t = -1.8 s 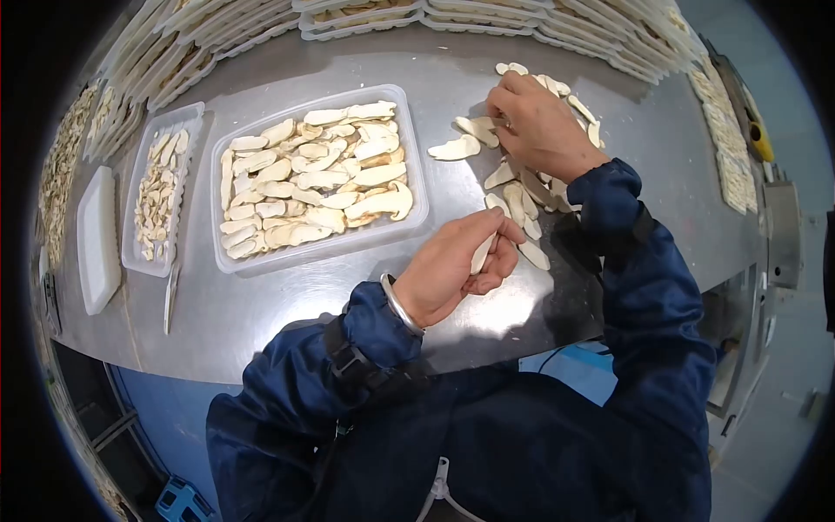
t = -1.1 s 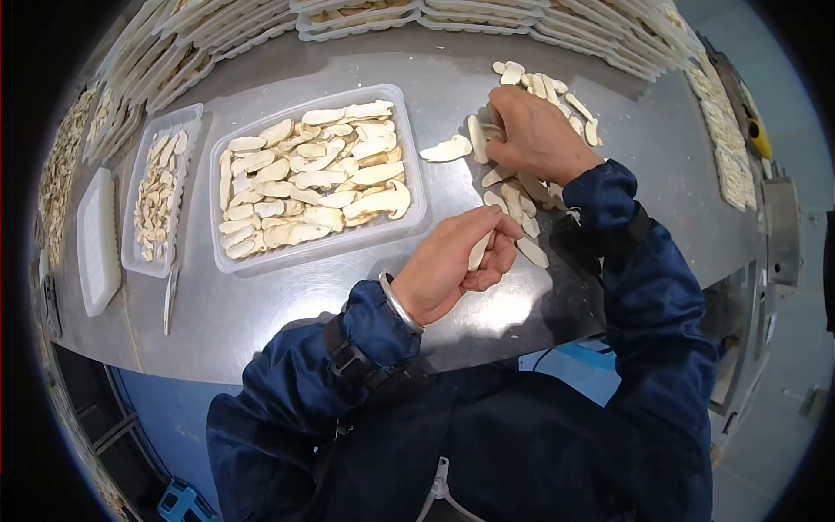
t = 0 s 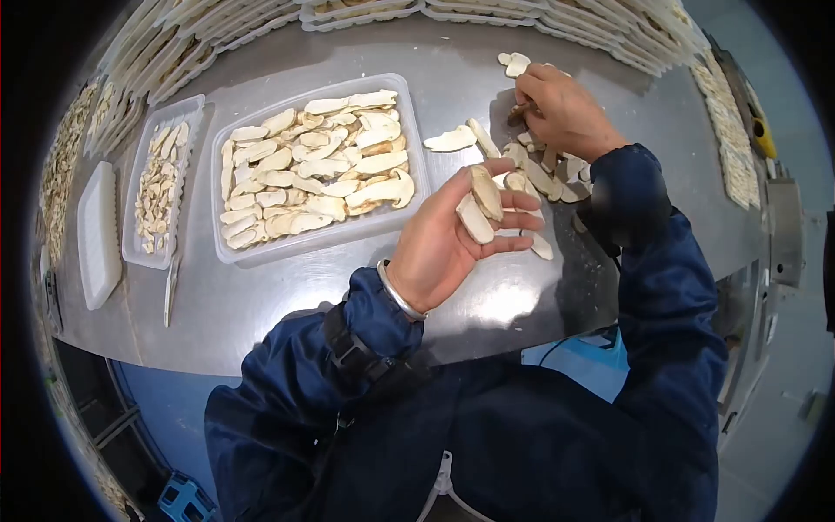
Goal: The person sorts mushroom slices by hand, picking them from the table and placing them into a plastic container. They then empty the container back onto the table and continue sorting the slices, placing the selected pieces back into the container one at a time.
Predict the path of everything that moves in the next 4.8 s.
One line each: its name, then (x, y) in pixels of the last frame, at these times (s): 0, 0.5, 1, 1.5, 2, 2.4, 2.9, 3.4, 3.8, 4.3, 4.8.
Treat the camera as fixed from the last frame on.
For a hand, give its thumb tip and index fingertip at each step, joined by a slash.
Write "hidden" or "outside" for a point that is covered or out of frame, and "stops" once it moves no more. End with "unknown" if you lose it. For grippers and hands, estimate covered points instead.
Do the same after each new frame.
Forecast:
bunch of mushroom slices: (480, 207) (468, 211) (468, 219) (480, 224) (485, 222) (483, 224) (483, 229) (524, 273) (529, 302) (526, 304) (507, 265)
broad mushroom slice: (529, 116) (547, 131) (552, 166) hidden hidden hidden hidden hidden hidden hidden hidden
left hand: (458, 165)/(515, 169) (443, 168)/(489, 194) (454, 164)/(516, 163) (464, 171)/(508, 203) (505, 210)/(521, 196) (502, 204)/(516, 197) (504, 207)/(520, 207) (549, 268)/(560, 267) (546, 319)/(556, 314) (545, 321)/(554, 320) (530, 255)/(543, 234)
right hand: (533, 106)/(526, 98) (561, 141)/(550, 115) (569, 176)/(558, 142) (586, 103)/(578, 79) (524, 80)/(526, 60) (546, 98)/(539, 75) (535, 108)/(536, 102) (563, 198)/(564, 176) (591, 175)/(594, 164) (538, 203)/(547, 193) (581, 139)/(580, 119)

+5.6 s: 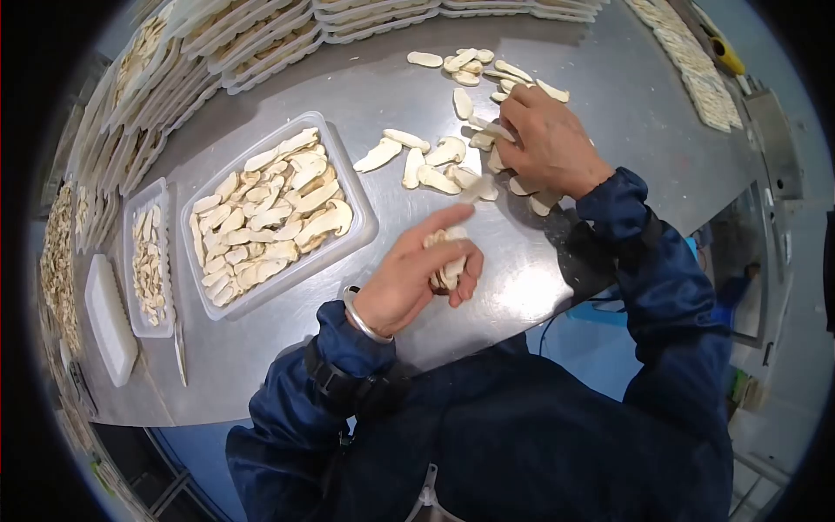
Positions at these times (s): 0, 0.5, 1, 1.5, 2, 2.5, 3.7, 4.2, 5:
bunch of mushroom slices: (446, 257) (456, 256) (460, 267) (451, 256) (459, 265) (473, 276) (462, 264) (463, 247) (454, 253)
long mushroom slice: (491, 129) (491, 214) stops
broad mushroom slice: hidden hidden hidden hidden hidden hidden (581, 147) (513, 215) hidden
left hand: (462, 242)/(481, 213) (460, 230)/(486, 218) (470, 251)/(494, 225) (459, 233)/(485, 218) (467, 239)/(496, 238) (477, 250)/(507, 233) (479, 256)/(496, 237) (467, 225)/(484, 197) (464, 240)/(485, 219)
right hand: (508, 134)/(513, 124) (571, 145)/(564, 127) (553, 170)/(555, 164) (553, 195)/(540, 176) (568, 182)/(556, 168) (618, 165)/(617, 156) (594, 161)/(601, 159) (537, 234)/(524, 236) (617, 163)/(613, 152)

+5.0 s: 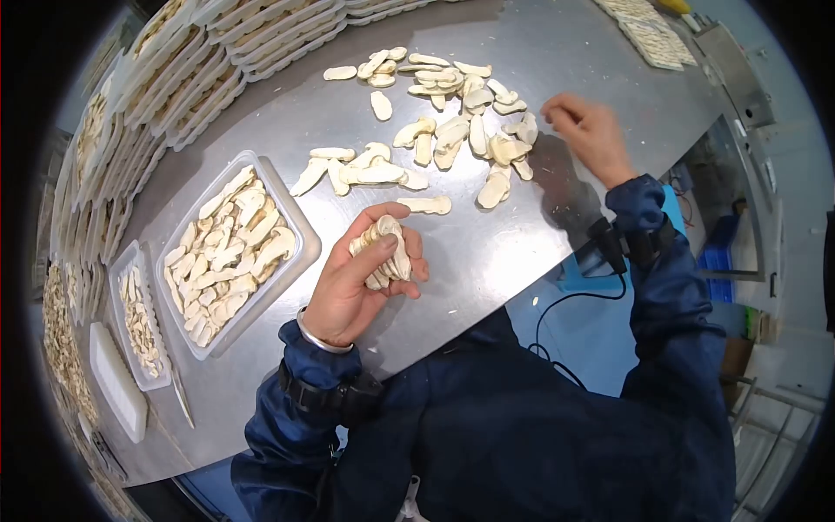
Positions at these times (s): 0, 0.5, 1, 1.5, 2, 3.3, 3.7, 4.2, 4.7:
right hand: (551, 121)/(544, 111) (523, 142)/(527, 129) (510, 142)/(491, 119) (514, 152)/(505, 138) (466, 141)/(464, 132) (548, 83)/(547, 71) (523, 106)/(527, 98) (488, 86)/(471, 80) (500, 83)/(487, 77)

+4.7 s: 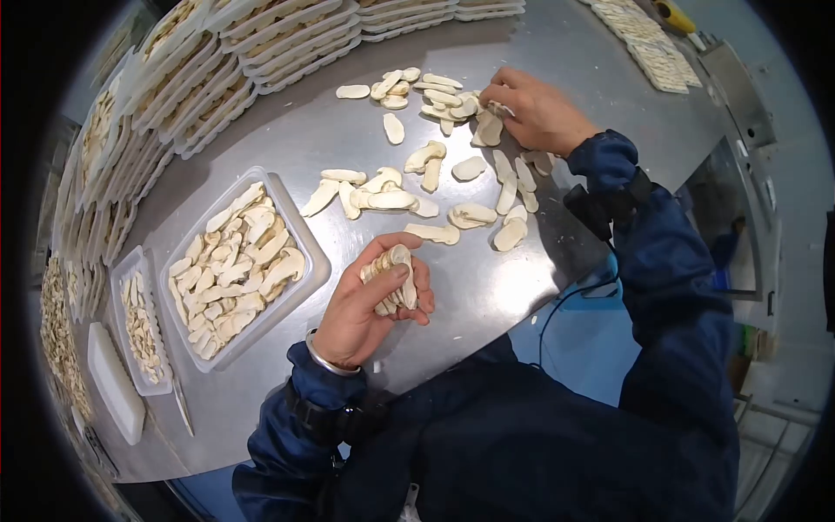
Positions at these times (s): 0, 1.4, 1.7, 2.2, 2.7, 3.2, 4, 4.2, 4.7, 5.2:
bunch of mushroom slices: (391, 279) (391, 280) (390, 281) (388, 281) (372, 265) (372, 268) (381, 281) (381, 282) (390, 286) (390, 288)
oval mushroom slice: hidden hidden hidden (466, 104) (449, 137) hidden hidden hidden hidden hidden
narrow mushroom slice: hidden (490, 93) (490, 93) (490, 93) (490, 93) (484, 90) (474, 86) (466, 94) hidden hidden
left hand: (401, 265)/(419, 243) (401, 264)/(420, 244) (402, 267)/(420, 245) (401, 267)/(421, 246) (380, 250)/(393, 220) (378, 255)/(392, 220) (379, 253)/(410, 239) (378, 253)/(412, 239) (399, 272)/(425, 241) (408, 281)/(428, 252)
right hand: (511, 111)/(499, 104) (542, 106)/(547, 101) (513, 121)/(507, 112) (483, 101)/(487, 93) (464, 146)/(471, 141) (462, 73)/(459, 68) (481, 86)/(475, 94) (475, 100)/(471, 103) (472, 107)/(469, 100) (489, 86)/(484, 78)

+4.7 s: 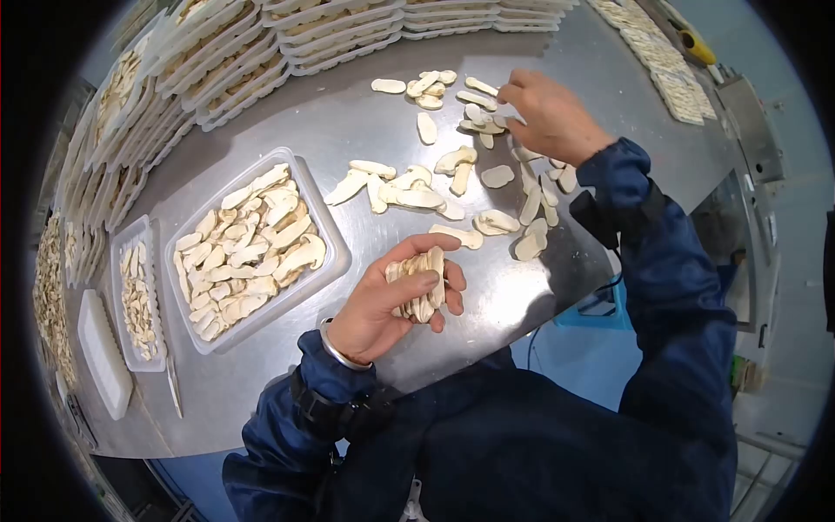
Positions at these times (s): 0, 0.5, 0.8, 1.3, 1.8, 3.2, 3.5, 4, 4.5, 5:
bunch of mushroom slices: (417, 283) (418, 285) (417, 287) (419, 285) (400, 270) (416, 277) (420, 273) (420, 275) (420, 280) (412, 273)
short mushroom slice: hidden hidden hidden hidden hidden (531, 244) (529, 246) (584, 230) (599, 216) (599, 216)
broad mushroom slice: hidden hidden hidden hidden hidden hidden hidden (531, 242) (541, 249) (433, 263)
left hand: (431, 270)/(455, 243) (439, 280)/(457, 253) (436, 280)/(458, 256) (439, 280)/(459, 255) (414, 257)/(427, 229) (424, 273)/(443, 232) (418, 262)/(440, 224) (427, 270)/(442, 226) (442, 283)/(451, 243) (388, 229)/(436, 215)
right hand: (508, 118)/(505, 111) (523, 99)/(518, 91) (449, 89)/(431, 76) (471, 99)/(471, 89) (486, 99)/(484, 98) (578, 216)/(568, 201) (555, 252)/(547, 232) (599, 238)/(599, 223) (558, 252)/(556, 241) (459, 269)/(453, 250)

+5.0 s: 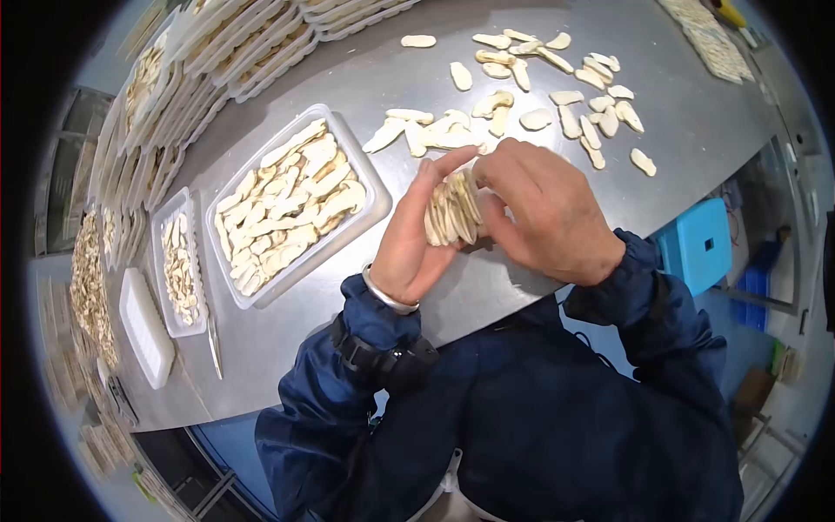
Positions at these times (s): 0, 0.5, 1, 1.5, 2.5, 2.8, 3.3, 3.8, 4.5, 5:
bunch of mushroom slices: (451, 209) (445, 211) (262, 102) (302, 79) stops
narrow mushroom slice: (415, 138) (415, 138) (415, 138) (415, 138) (419, 146) (413, 139) (214, 232) (338, 231) (461, 203) (515, 225)
left hand: (424, 163)/(474, 151) (459, 206)/(467, 161) (281, 92)/(286, 73) (305, 70)/(303, 42) (401, 139)/(405, 132) (391, 142)/(389, 133) (203, 242)/(204, 237) (311, 236)/(313, 226) (439, 196)/(449, 183) (507, 240)/(505, 211)
right hand: (498, 198)/(489, 175) (617, 201)/(614, 186) (612, 207)/(611, 196) (611, 207)/(611, 195) (612, 208)/(612, 198) (612, 208)/(612, 200) (603, 212)/(600, 201) (551, 44)/(540, 36) (563, 40)/(556, 36) (541, 224)/(534, 199)

